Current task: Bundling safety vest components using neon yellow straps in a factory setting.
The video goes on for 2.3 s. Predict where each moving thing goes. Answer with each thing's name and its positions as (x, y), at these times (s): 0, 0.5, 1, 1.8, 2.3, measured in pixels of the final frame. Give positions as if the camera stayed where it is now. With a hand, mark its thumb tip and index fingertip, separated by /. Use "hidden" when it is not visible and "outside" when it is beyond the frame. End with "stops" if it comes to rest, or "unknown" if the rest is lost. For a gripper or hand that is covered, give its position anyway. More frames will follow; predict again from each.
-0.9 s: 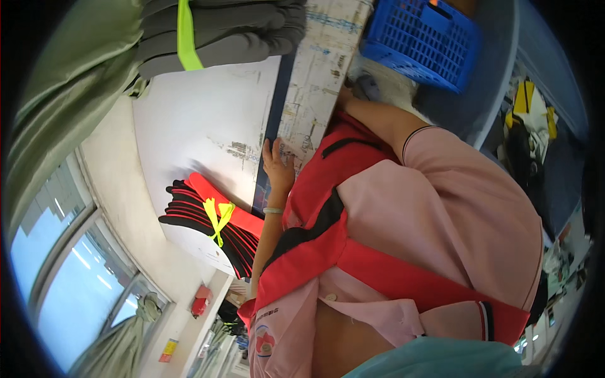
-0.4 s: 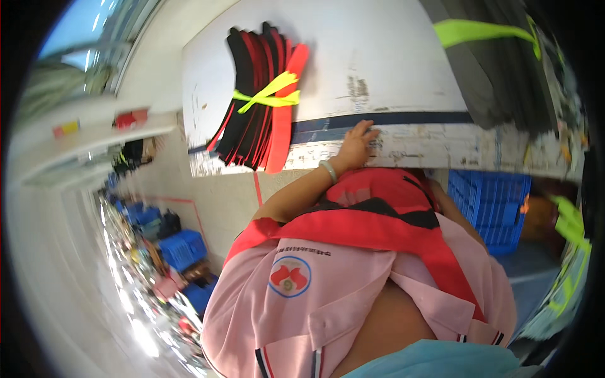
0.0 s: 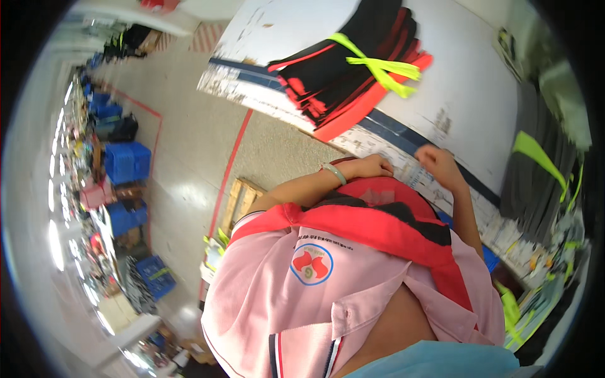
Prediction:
red and black fabric bundle with neon yellow strap: (354, 68) (371, 65) (386, 59) (241, 47) (165, 101)
left hand: (389, 177)/(391, 174) (279, 193)/(283, 195) (288, 194)/(292, 193) (249, 172)/(253, 171) (243, 216)/(244, 214)
right hand: (423, 157)/(422, 160) (374, 43)/(383, 40) (408, 34)/(411, 32) (226, 20)/(227, 20) (152, 84)/(154, 83)

